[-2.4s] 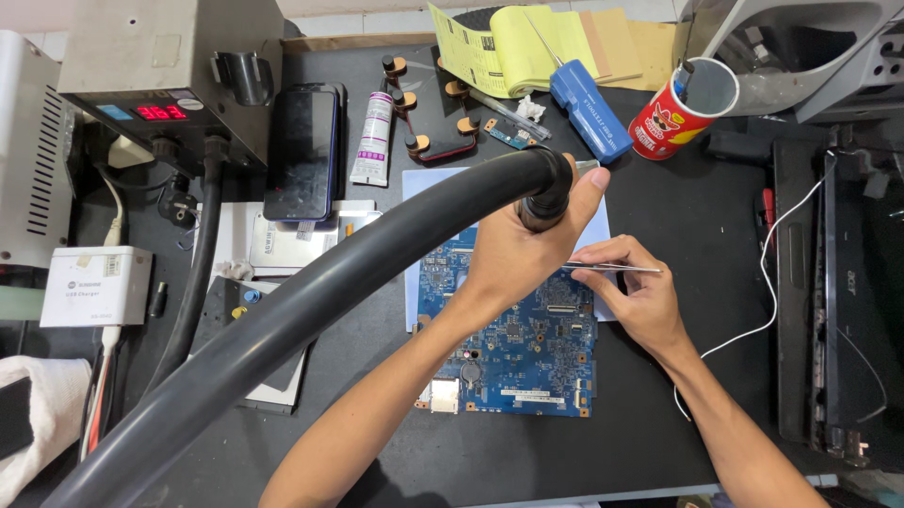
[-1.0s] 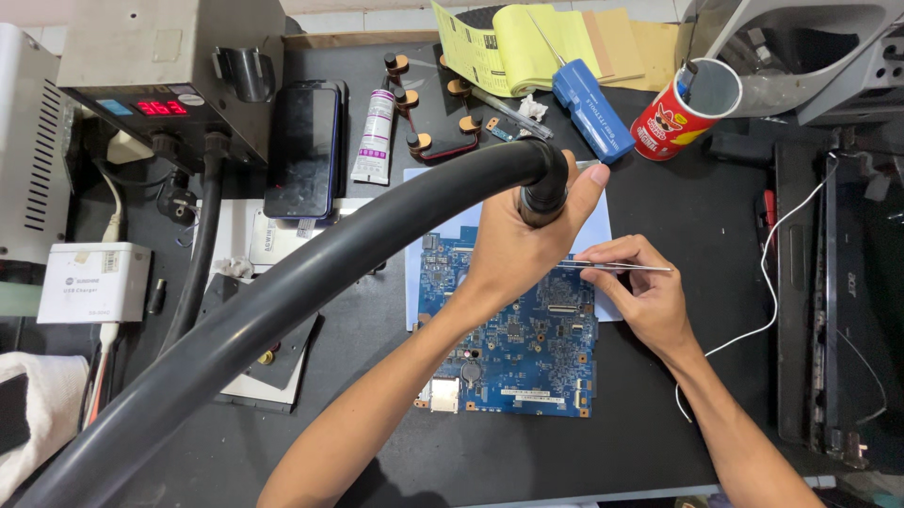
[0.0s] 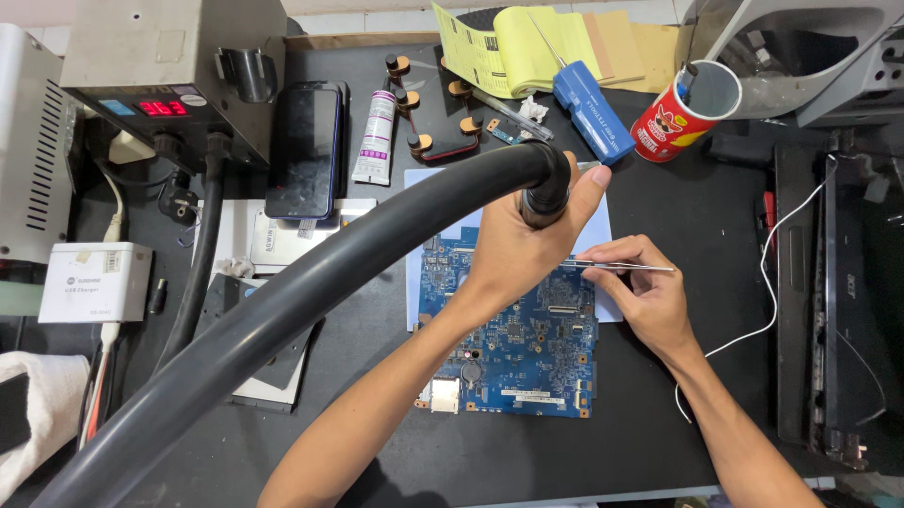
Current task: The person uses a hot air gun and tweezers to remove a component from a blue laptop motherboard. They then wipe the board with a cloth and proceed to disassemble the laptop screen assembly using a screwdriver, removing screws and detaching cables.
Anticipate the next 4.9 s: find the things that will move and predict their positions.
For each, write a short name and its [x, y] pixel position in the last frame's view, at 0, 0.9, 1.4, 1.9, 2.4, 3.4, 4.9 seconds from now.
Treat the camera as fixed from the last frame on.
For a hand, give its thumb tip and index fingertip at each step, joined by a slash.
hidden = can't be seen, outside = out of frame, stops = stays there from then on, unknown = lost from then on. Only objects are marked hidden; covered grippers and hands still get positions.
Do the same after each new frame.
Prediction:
black hot air gun with hose: [544, 203] [544, 203] [543, 203] [544, 203] [542, 197] [542, 200] [380, 294]
metal tweezers: [621, 265] [620, 266] [620, 266] [620, 267] [613, 269] [638, 255] [653, 282]
left hand: [604, 176]/[565, 218] [604, 173]/[564, 216] [604, 174]/[564, 219] [604, 175]/[565, 217] [600, 174]/[557, 217] [603, 173]/[558, 220] [454, 340]/[446, 297]
right hand: [590, 272]/[596, 259] [589, 272]/[592, 260] [589, 272]/[592, 260] [590, 274]/[593, 262] [585, 276]/[589, 266] [608, 260]/[617, 248] [427, 460]/[413, 425]

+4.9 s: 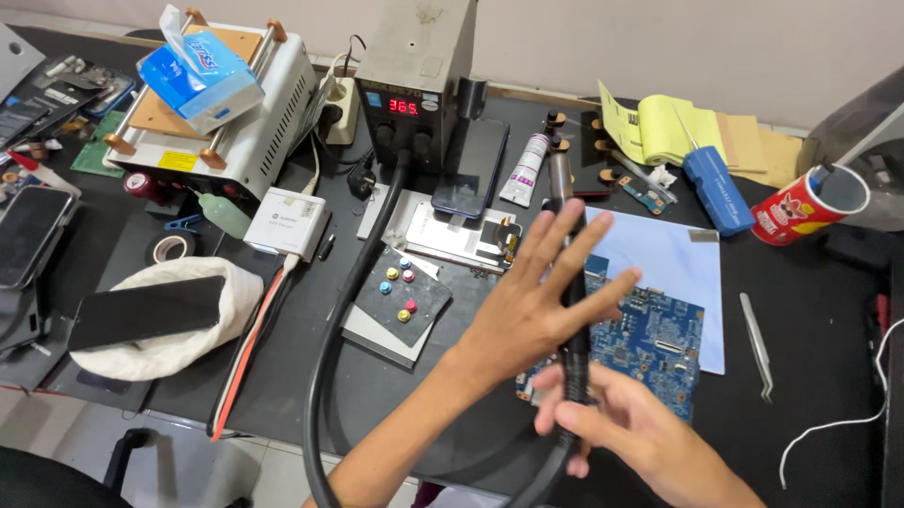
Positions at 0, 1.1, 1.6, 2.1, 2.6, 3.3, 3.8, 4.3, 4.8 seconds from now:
black hot air gun with hose: [572, 261] [471, 100] stops
small white cloth wad: [661, 175] [661, 175] [661, 175] [661, 175] [666, 245] [674, 370] [656, 325] [633, 304] [629, 303]
left hand: [618, 311]/[640, 266] [461, 342]/[476, 335] [465, 340]/[473, 330] [642, 279]/[642, 266] [661, 170]/[679, 163] [694, 373]/[692, 360] [613, 326]/[615, 306] [577, 305]/[571, 270] [578, 305]/[569, 271]
right hand: [568, 407]/[545, 386] [441, 198]/[446, 192] [538, 291]/[530, 262] [727, 472]/[722, 441] outside/[853, 497] [735, 397]/[750, 367] [681, 326]/[686, 311] [648, 307]/[644, 293] [644, 297]/[645, 294]

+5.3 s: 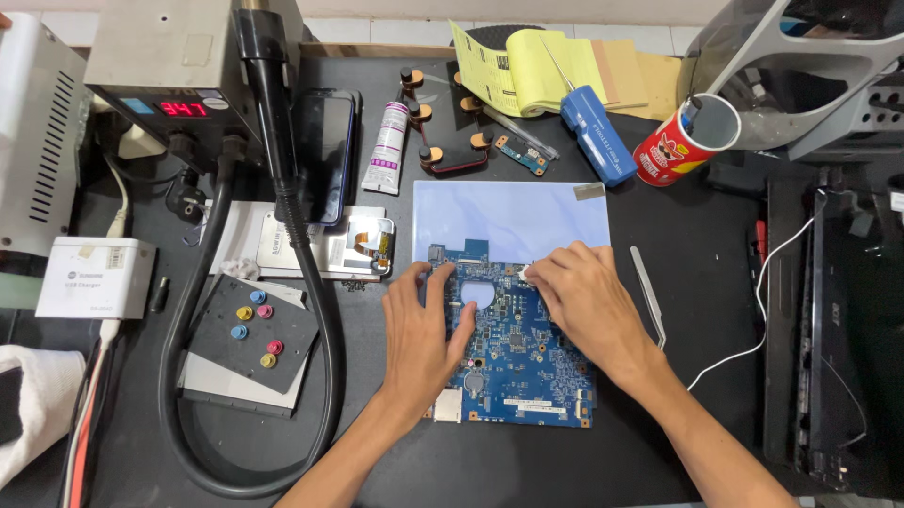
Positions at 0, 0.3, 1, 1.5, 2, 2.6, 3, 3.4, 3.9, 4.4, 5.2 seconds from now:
small white cloth wad: [527, 272] [536, 270] [521, 270] [523, 266] [528, 267] [532, 264] [518, 271] [615, 216] [641, 221] [668, 212] [659, 212]
left hand: [472, 307]/[449, 267] [474, 308]/[447, 266] [475, 310]/[447, 265] [473, 310]/[445, 264] [473, 309]/[447, 265] [474, 307]/[447, 263] [473, 309]/[448, 263] [473, 308]/[448, 262] [476, 318]/[452, 268] [478, 327]/[458, 282] [469, 319]/[459, 280]
right hand: [530, 283]/[531, 276] [543, 273]/[542, 266] [524, 275]/[525, 273] [530, 270]/[530, 265] [533, 279]/[533, 271] [537, 270]/[538, 261] [529, 284]/[528, 275] [626, 224]/[625, 219] [652, 231]/[659, 228] [679, 222]/[687, 217] [670, 222]/[678, 219]

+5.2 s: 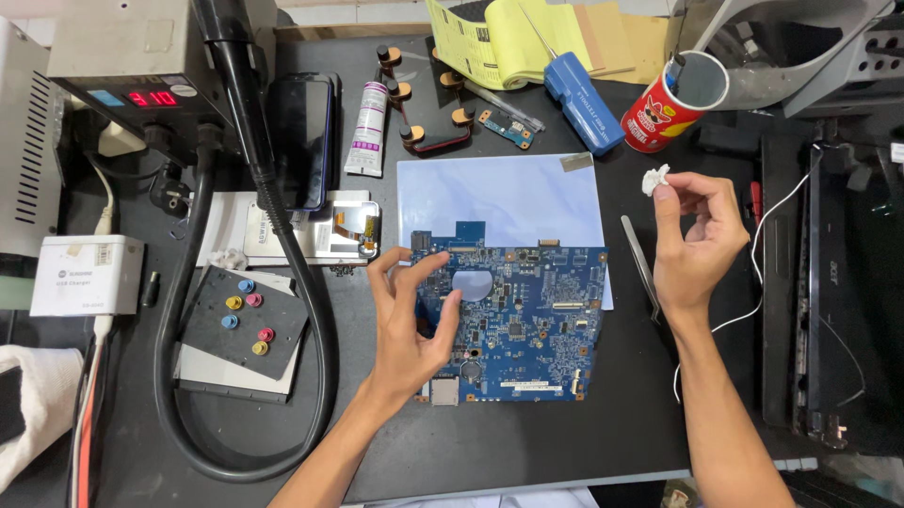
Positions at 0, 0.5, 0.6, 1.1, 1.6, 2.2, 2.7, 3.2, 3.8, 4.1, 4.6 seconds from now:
blue laptop motherboard: [506, 322] [504, 319] [506, 323] [506, 323] [506, 323] [499, 307] [251, 364] [207, 358] [393, 281] [393, 281] hidden
small white cloth wad: [654, 179] [561, 224] [530, 243] [514, 247] [559, 134] stops
left hand: [458, 298]/[444, 259] [474, 294]/[447, 250] [477, 294]/[448, 250] [473, 296]/[447, 251] [471, 295]/[446, 250] [446, 308]/[424, 270] [143, 331]/[136, 301] [113, 309]/[88, 290] [761, 344]/[774, 328] outside [876, 286]/[868, 256]
right hand: [660, 188]/[669, 183] [571, 237]/[574, 227] [540, 255]/[542, 249] [520, 260]/[522, 256] [622, 224]/[626, 188] [585, 326]/[585, 295] [406, 393]/[402, 330] [342, 404]/[331, 343] [870, 475]/[895, 414] outside outside

